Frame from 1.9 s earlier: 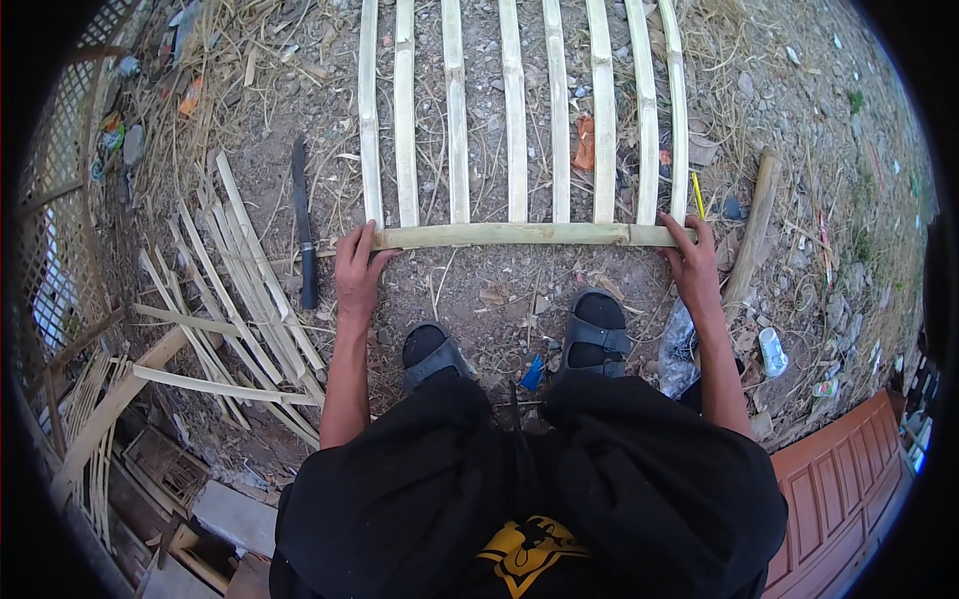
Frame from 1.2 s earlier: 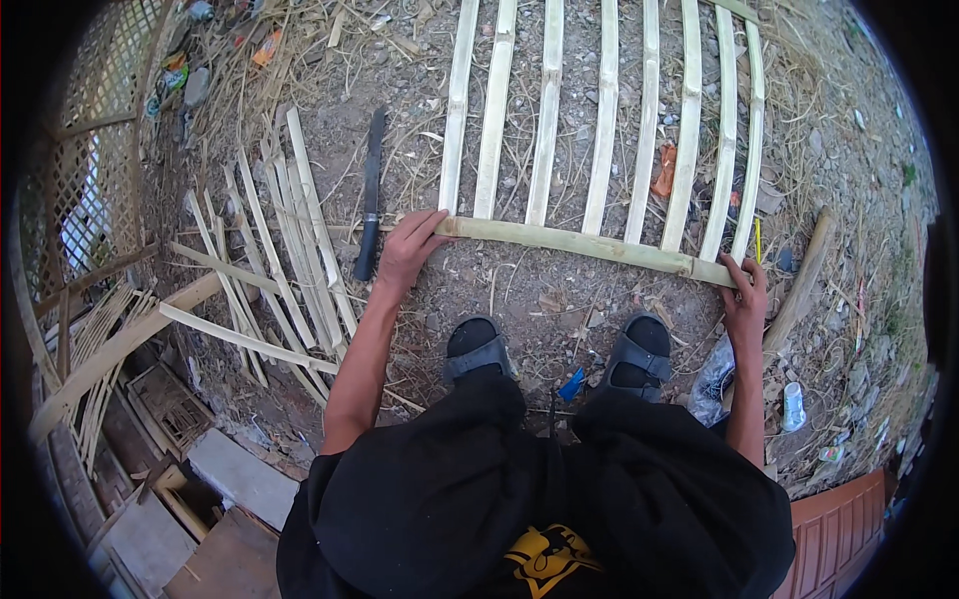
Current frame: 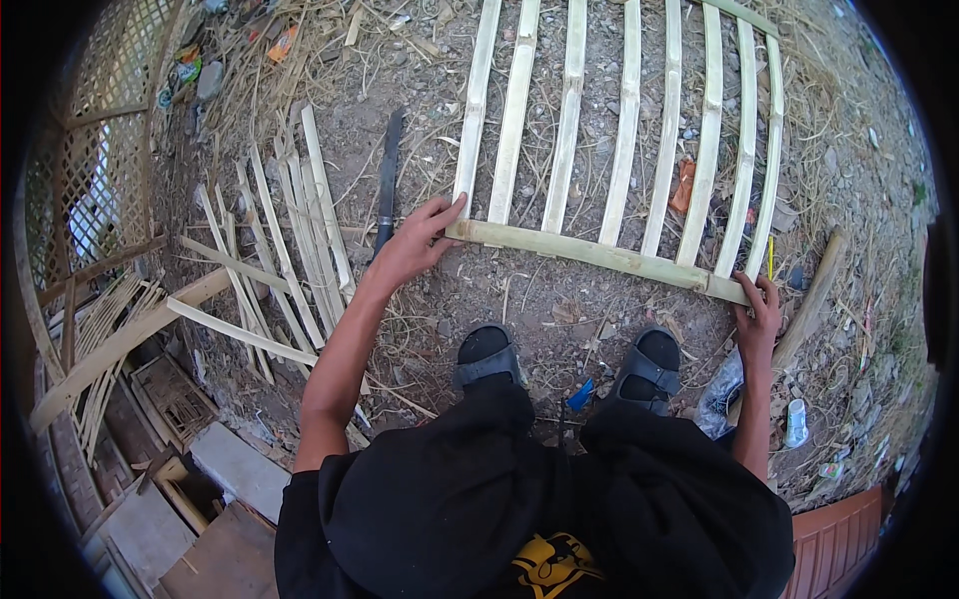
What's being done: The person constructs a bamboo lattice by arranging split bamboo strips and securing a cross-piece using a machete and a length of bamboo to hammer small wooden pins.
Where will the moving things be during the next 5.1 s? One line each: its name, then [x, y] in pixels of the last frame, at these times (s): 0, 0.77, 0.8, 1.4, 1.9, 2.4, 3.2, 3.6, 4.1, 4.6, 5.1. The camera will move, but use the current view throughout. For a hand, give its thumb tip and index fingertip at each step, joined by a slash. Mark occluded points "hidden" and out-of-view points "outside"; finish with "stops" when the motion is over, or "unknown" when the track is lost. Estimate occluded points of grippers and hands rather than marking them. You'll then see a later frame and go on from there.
left hand: [454, 243]/[468, 195] [450, 239]/[465, 192] [450, 239]/[465, 192] [450, 234]/[463, 206] [452, 234]/[460, 205] [451, 233]/[460, 204] [449, 233]/[460, 205] [459, 230]/[463, 208] [452, 214]/[441, 198] [451, 220]/[455, 206] [460, 229]/[470, 222]
right hand: [738, 308]/[743, 275] [739, 307]/[741, 274] [738, 306]/[741, 273] [740, 305]/[758, 267] [744, 305]/[754, 277] [734, 302]/[755, 279] [737, 301]/[755, 280] [739, 295]/[751, 280] [752, 287]/[750, 281] stops

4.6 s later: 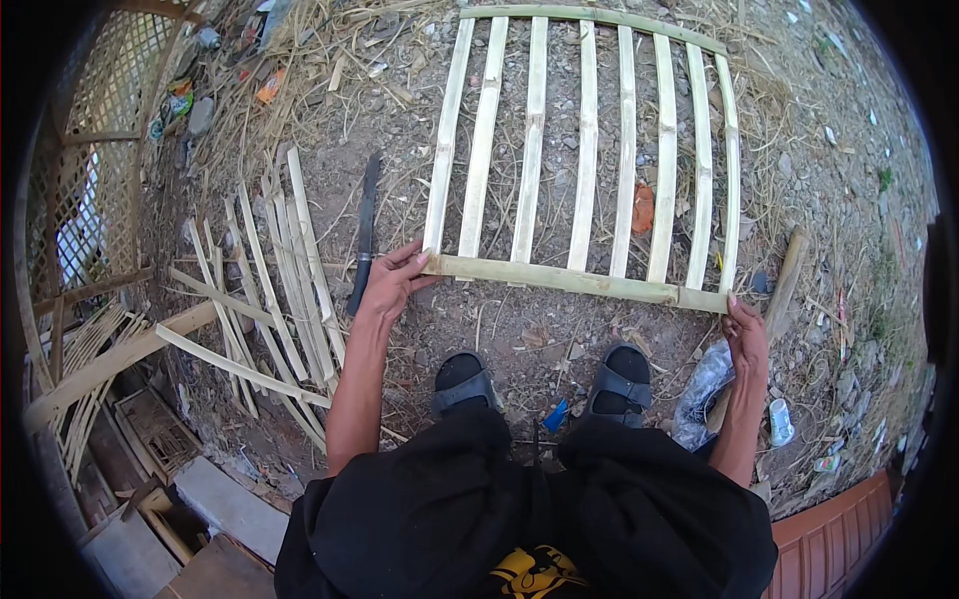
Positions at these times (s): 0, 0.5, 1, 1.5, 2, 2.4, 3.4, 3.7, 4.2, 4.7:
bamboo slat lattice frame: [587, 147] [589, 144] [588, 144] [589, 141] [590, 143] [591, 139] [585, 136] [596, 92] [631, 15] [623, 11]
green bamboo cross-piece: [580, 282] [581, 286] [581, 286] [585, 285] [584, 285] [583, 283] [578, 288] [583, 268] [600, 225] [597, 225]
left hand: [424, 255]/[428, 242] [432, 263]/[442, 257] [439, 266]/[442, 255] [477, 278]/[462, 256] [478, 280]/[467, 257] [427, 259]/[421, 255] [422, 267]/[434, 261] [416, 245]/[426, 235] [408, 196]/[414, 178] [402, 193]/[408, 177]

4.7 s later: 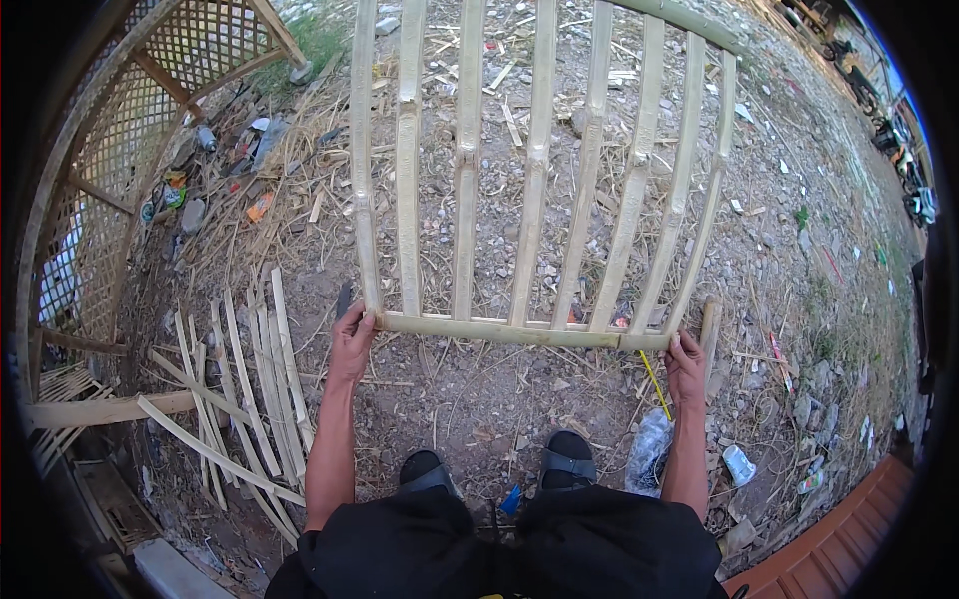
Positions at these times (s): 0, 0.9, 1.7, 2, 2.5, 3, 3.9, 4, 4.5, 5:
bamboo slat lattice frame: [539, 154] [520, 259] [527, 259] [525, 259] [523, 264] [524, 266] [521, 281] stops
green bamboo cross-piece: [523, 335] [525, 373] stops
left hand: [369, 318]/[373, 305] [394, 364]/[402, 361] [405, 372]/[408, 369] stops
right hand: [674, 340]/[672, 323] [649, 361]/[645, 358] [661, 358]/[660, 358] [660, 358]/[658, 358] [658, 360]/[657, 360] [665, 360]/[669, 361] [653, 472]/[658, 466] stops

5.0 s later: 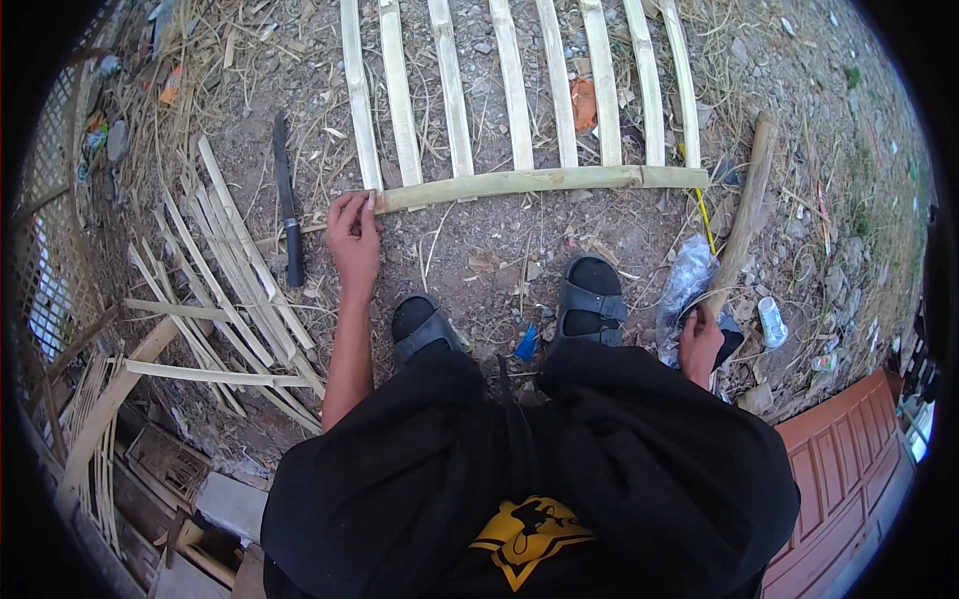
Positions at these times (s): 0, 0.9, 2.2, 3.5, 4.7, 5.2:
small pin: hidden hidden [522, 252] [372, 198] [381, 214] [380, 215]
right hand: [689, 313]/[694, 305] [689, 309]/[686, 311] [532, 260]/[527, 247] [722, 271]/[735, 273] stops

